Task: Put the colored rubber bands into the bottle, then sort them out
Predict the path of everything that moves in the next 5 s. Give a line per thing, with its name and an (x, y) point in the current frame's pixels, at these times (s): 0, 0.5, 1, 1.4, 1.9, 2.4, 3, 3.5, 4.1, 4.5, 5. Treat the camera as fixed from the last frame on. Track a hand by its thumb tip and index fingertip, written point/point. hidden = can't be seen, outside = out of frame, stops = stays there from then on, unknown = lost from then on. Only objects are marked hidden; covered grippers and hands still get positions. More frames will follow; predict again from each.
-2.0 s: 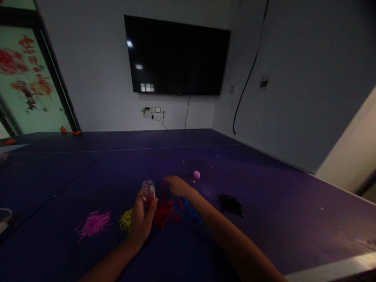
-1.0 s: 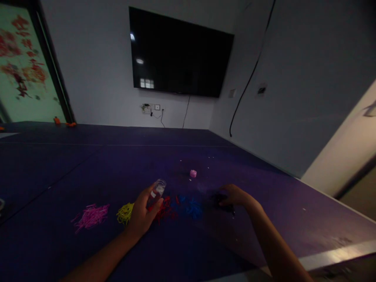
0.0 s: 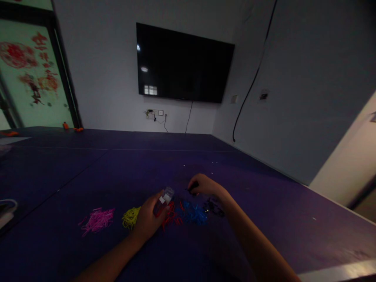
small clear bottle: (164, 201) (163, 200) (163, 200) (161, 200) (160, 199) (159, 198) (162, 204) (173, 218) (147, 189) (157, 198) (165, 205)
bunch of black rubber bands: (193, 187) (173, 181) (172, 180) (171, 181) (160, 203) (158, 203) (159, 212) (152, 206) (143, 199) (152, 208) (158, 215)
left hand: (167, 207)/(164, 193) (169, 205)/(166, 194) (169, 205)/(167, 198) (169, 204)/(167, 201) (167, 203)/(166, 199) (165, 202)/(162, 194) (166, 212)/(163, 195) (170, 227)/(172, 206) (154, 194)/(149, 187) (162, 204)/(158, 192) (168, 214)/(166, 196)
right hand: (193, 193)/(188, 192) (171, 191)/(166, 188) (169, 191)/(165, 187) (169, 189)/(162, 185) (170, 186)/(162, 182) (170, 177)/(164, 176) (236, 200)/(236, 206) (202, 192)/(198, 194) (217, 205)/(220, 217) (215, 190)/(212, 191) (184, 200)/(183, 191)

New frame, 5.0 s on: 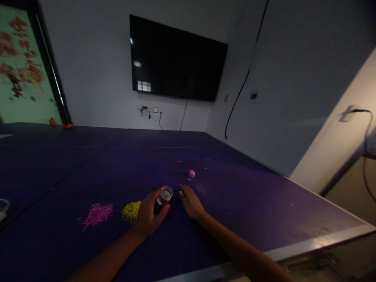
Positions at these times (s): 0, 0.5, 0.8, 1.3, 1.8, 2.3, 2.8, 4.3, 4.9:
small clear bottle: (163, 198) (175, 236) (173, 261) (173, 258) (182, 255) (183, 262) (180, 258) (144, 183) (149, 185)
bunch of black rubber bands: (159, 205) hidden hidden hidden hidden hidden hidden (142, 191) (147, 192)
bunch of red rubber bands: (168, 205) (168, 205) (168, 205) (168, 205) (166, 196) (166, 208) hidden hidden hidden
bunch of yellow rubber bands: (132, 211) (132, 211) (132, 211) (132, 211) (147, 208) (161, 206) (166, 198) hidden (164, 189)
bunch of pink rubber bands: (98, 215) (98, 215) (110, 207) (124, 200) (136, 199) (160, 193) (164, 190) (160, 183) (162, 183)
left hand: (166, 206)/(164, 190) (175, 244)/(175, 220) (168, 258)/(180, 247) (172, 266)/(174, 233) (183, 269)/(181, 232) (180, 279)/(182, 235) (177, 262)/(183, 237) (151, 187)/(145, 179) (155, 189)/(151, 183)
right hand: (180, 193)/(179, 186) (130, 209)/(127, 196) (64, 246)/(61, 228) (102, 215)/(103, 206) (141, 197)/(142, 187) (138, 203)/(141, 193) (115, 198)/(114, 187) (161, 199)/(154, 193) (171, 202)/(163, 191)

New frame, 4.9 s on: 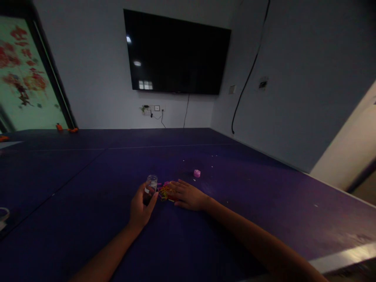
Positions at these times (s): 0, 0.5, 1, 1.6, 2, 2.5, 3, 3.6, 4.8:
small clear bottle: (150, 189) (154, 190) (155, 192) (153, 189) (156, 193) (157, 196) (156, 192) stops
left hand: (156, 193)/(152, 186) (158, 193)/(154, 183) (157, 194)/(156, 183) (157, 193)/(153, 182) (160, 196)/(156, 183) (164, 198)/(160, 185) (161, 193)/(161, 186) stops
right hand: (175, 206)/(166, 194) (186, 178)/(184, 173) (171, 195)/(178, 187) (174, 189)/(172, 188) (172, 181)/(170, 182) (168, 178)/(165, 176) (164, 179)/(163, 177) (166, 179)/(163, 180) (164, 172)/(162, 174)

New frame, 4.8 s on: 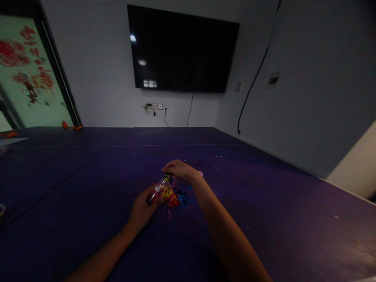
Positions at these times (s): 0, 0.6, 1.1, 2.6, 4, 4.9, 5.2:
small clear bottle: (156, 191) (154, 192) (154, 192) (130, 181) (147, 187) (152, 190) (153, 193)
left hand: (162, 196)/(161, 187) (162, 196)/(161, 187) (162, 195)/(160, 186) (137, 183)/(129, 178) (151, 191)/(145, 182) (156, 195)/(153, 186) (158, 196)/(155, 187)
right hand: (163, 172)/(161, 174) (167, 172)/(159, 173) (166, 169)/(158, 168) (164, 227)/(163, 225) unknown

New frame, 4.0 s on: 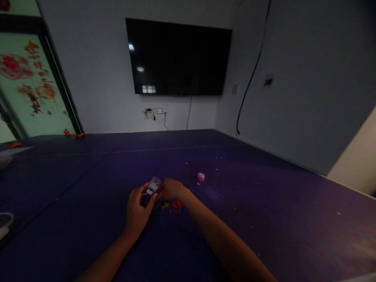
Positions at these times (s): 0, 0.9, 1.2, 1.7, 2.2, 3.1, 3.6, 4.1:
small clear bottle: (150, 191) (155, 194) (156, 196) (158, 199) (158, 199) (156, 197) (155, 195) (154, 195)
left hand: (154, 194)/(148, 186) (159, 199)/(156, 190) (161, 200)/(158, 190) (163, 202)/(161, 191) (164, 203)/(162, 192) (162, 200)/(159, 191) stops

